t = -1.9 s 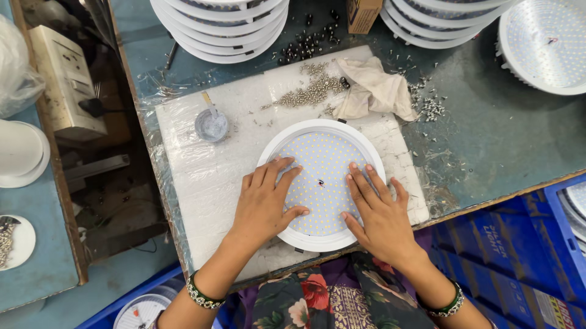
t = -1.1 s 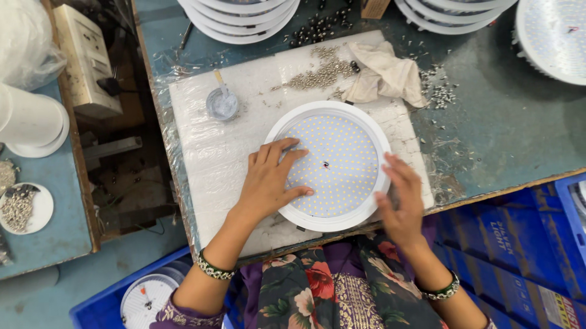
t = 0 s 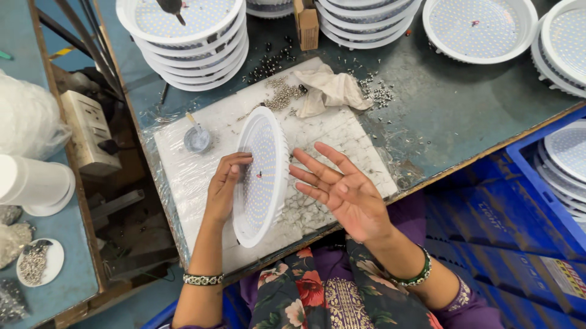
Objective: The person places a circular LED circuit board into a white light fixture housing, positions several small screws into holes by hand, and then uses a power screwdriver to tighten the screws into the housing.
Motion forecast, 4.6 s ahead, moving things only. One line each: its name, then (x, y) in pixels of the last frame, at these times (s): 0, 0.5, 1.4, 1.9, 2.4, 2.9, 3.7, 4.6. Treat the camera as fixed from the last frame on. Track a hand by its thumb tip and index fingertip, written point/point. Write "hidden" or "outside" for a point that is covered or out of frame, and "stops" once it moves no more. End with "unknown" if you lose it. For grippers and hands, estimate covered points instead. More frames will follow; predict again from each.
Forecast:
round white light fixture with LED board: (260, 176) (246, 192) (291, 190) (293, 185) (294, 184) (293, 184) (293, 188) (297, 185)
handful of small silver screws: hidden hidden hidden hidden hidden hidden (261, 106) (286, 151)
left hand: (236, 165)/(251, 162) (230, 166)/(246, 166) (311, 225)/(317, 182) (323, 213)/(315, 171) (326, 210)/(314, 168) (324, 211)/(314, 169) (268, 124)/(262, 106) (287, 156)/(287, 152)
right hand: (340, 185)/(316, 146) (312, 224)/(292, 173) (341, 193)/(338, 159) (346, 194)/(342, 159) (347, 192)/(344, 158) (347, 192)/(345, 159) (365, 175)/(360, 173) (364, 90)/(367, 74)

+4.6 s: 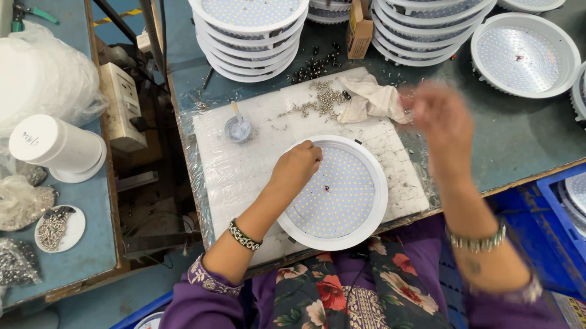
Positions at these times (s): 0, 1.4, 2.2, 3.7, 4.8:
green power screwdriver: hidden (431, 105) (421, 119) (414, 138) (392, 123)
small silver screw: hidden (340, 166) (343, 167) (332, 178) hidden
left hand: (318, 164)/(319, 159) (333, 160)/(339, 161) (337, 166)/(344, 164) (332, 177)/(332, 152) (324, 182)/(328, 152)
right hand: (420, 113)/(422, 98) (386, 114)/(397, 94) (392, 122)/(404, 103) (367, 148)/(378, 132) (331, 146)/(341, 126)

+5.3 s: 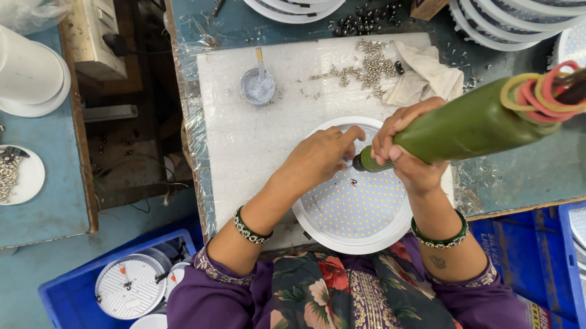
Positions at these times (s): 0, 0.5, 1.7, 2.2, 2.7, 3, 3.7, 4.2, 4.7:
green power screwdriver: (462, 127) (508, 140) outside outside (556, 178) (545, 176) (520, 167) (522, 171) (524, 180)
handful of small silver screws: hidden (349, 149) (340, 139) stops
left hand: (345, 168)/(361, 138) (344, 160)/(351, 144) (384, 179)/(386, 175) (386, 178)/(388, 174) (392, 176)/(404, 156) (390, 176)/(404, 157) (376, 214)/(392, 166) stops
right hand: (389, 147)/(408, 123) (443, 154)/(464, 126) (526, 198)/(548, 172) (516, 200)/(538, 171) (468, 178)/(494, 158) (460, 175)/(488, 153) (444, 171)/(469, 150) (446, 173)/(468, 154) (447, 178)/(475, 163)

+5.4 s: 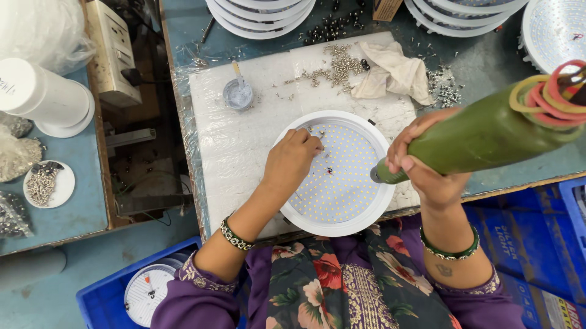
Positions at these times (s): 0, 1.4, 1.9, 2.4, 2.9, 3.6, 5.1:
green power screwdriver: (481, 135) (460, 139) (374, 134) (363, 126) (342, 124) (364, 115) (459, 115)
left hand: (318, 152)/(318, 148) (337, 176)/(334, 155) (310, 170)/(304, 140) (307, 172)/(303, 143) (306, 170)/(302, 147) (303, 166)/(301, 146) (345, 177)/(347, 170)
right hand: (402, 155)/(420, 134) (396, 158)/(410, 135) (320, 153)/(335, 131) (316, 147)/(323, 130) (306, 148)/(309, 132) (316, 149)/(324, 123) (378, 144)/(396, 117)

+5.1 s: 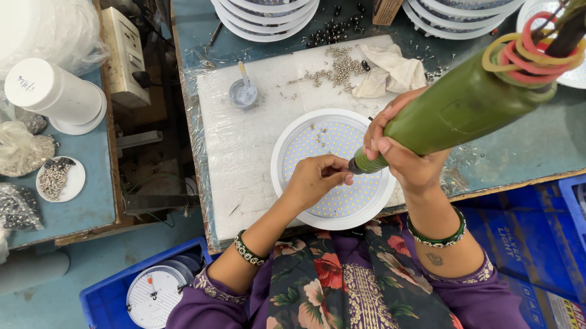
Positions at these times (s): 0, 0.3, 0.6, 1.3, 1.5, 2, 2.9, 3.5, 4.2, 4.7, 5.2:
green power screwdriver: (458, 110) (458, 117) (428, 126) (408, 127) (409, 126) (414, 123) (418, 127) (428, 120) (448, 125) stops
left hand: (348, 176)/(349, 169) (347, 176)/(350, 169) (342, 174)/(348, 167) (334, 170)/(343, 158) (340, 170)/(340, 163) (344, 171)/(342, 165) (340, 168)/(342, 161) (340, 169)/(340, 166) (349, 170)/(343, 164) (350, 170)/(345, 163) (347, 175)/(347, 167)
right hand: (378, 140)/(396, 113) (379, 141)/(396, 119) (365, 143)/(380, 122) (359, 146)/(366, 127) (358, 145)/(368, 126) (361, 142)/(372, 125) (363, 145)/(375, 127) (369, 138)/(381, 121) (384, 141)/(397, 124) stops

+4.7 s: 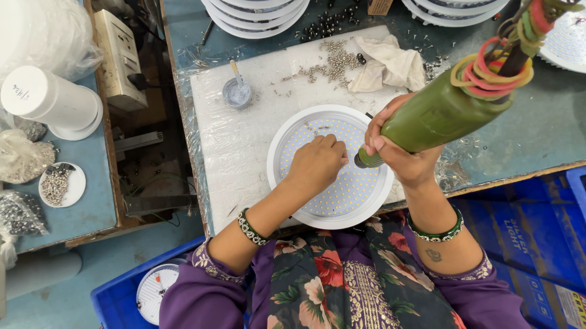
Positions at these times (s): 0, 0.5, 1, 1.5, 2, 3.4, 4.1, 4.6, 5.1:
green power screwdriver: (439, 113) (438, 116) (429, 117) (418, 122) (404, 114) (450, 108) (424, 117) (424, 122) (426, 118)
right hand: (375, 135)/(387, 116) (372, 136)/(386, 115) (368, 141)/(381, 118) (359, 146)/(372, 122) (352, 138)/(363, 118) (376, 135)/(391, 115) (364, 140)/(377, 118) stops

